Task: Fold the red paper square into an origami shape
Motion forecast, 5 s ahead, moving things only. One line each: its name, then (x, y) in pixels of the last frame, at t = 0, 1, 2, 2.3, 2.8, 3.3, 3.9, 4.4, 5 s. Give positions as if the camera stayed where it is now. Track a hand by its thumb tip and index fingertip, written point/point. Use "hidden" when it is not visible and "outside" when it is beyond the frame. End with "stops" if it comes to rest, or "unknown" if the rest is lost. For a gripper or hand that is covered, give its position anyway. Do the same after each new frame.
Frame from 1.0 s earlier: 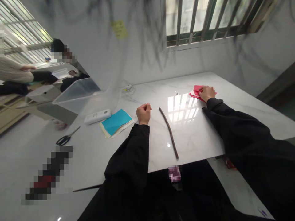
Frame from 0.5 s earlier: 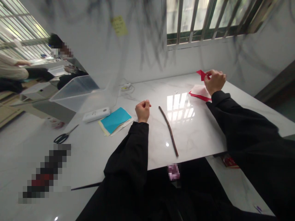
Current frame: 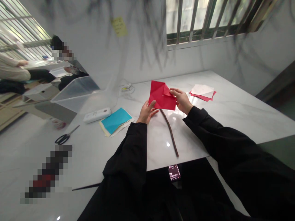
red origami paper: (162, 96) (165, 103) (160, 105) stops
left hand: (156, 100)/(154, 99) (158, 101)/(161, 101) (160, 106)/(157, 104) (160, 105)/(158, 104) (160, 105)/(159, 104) (162, 106)/(160, 106) stops
right hand: (169, 90)/(169, 90) (165, 99)/(165, 101) (162, 105)/(161, 107) (162, 106)/(162, 108) stops

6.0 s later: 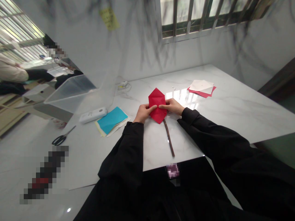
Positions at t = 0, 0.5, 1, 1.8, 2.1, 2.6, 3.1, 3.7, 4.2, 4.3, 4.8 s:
red origami paper: (158, 106) (157, 106) (158, 106) (163, 97) (161, 97) (159, 100) (158, 100) (158, 100) (158, 100) (158, 99) (160, 98)
left hand: (158, 106)/(157, 106) (159, 106)/(157, 106) (159, 106)/(158, 106) (161, 107)/(160, 104) (162, 105)/(159, 102) (161, 104)/(152, 97) (160, 104)/(157, 102) (159, 103)/(157, 103) (158, 102)/(157, 105) (157, 101)/(155, 106) (152, 99)/(151, 109)
right hand: (158, 106)/(160, 108) (158, 108)/(159, 109) (157, 106)/(160, 109) (162, 98)/(162, 99) (160, 100)/(160, 101) (158, 101)/(160, 105) (159, 101)/(160, 105) (158, 102)/(160, 105) (158, 104)/(161, 107) (158, 103)/(161, 106) (159, 102)/(161, 104)

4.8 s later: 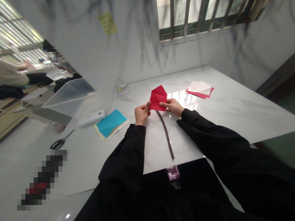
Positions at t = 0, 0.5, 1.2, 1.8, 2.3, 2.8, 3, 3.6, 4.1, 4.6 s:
left hand: (151, 101)/(150, 111) (156, 103)/(155, 107) (157, 105)/(155, 106) (155, 105)/(152, 104) (155, 104)/(150, 98) (155, 104)/(152, 102) (155, 104)/(153, 103) (154, 104)/(147, 97) (156, 104)/(151, 103) (152, 102)/(153, 104)

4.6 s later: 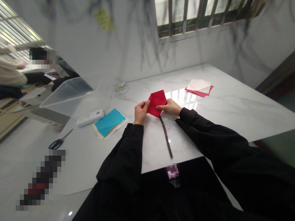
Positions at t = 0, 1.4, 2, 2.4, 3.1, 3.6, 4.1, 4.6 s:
left hand: (151, 101)/(151, 103) (155, 102)/(153, 102) (154, 103)/(153, 103) (157, 106)/(157, 105) stops
right hand: (156, 108)/(161, 109) (156, 100)/(159, 103) (161, 94)/(159, 101) (157, 105)/(155, 106) stops

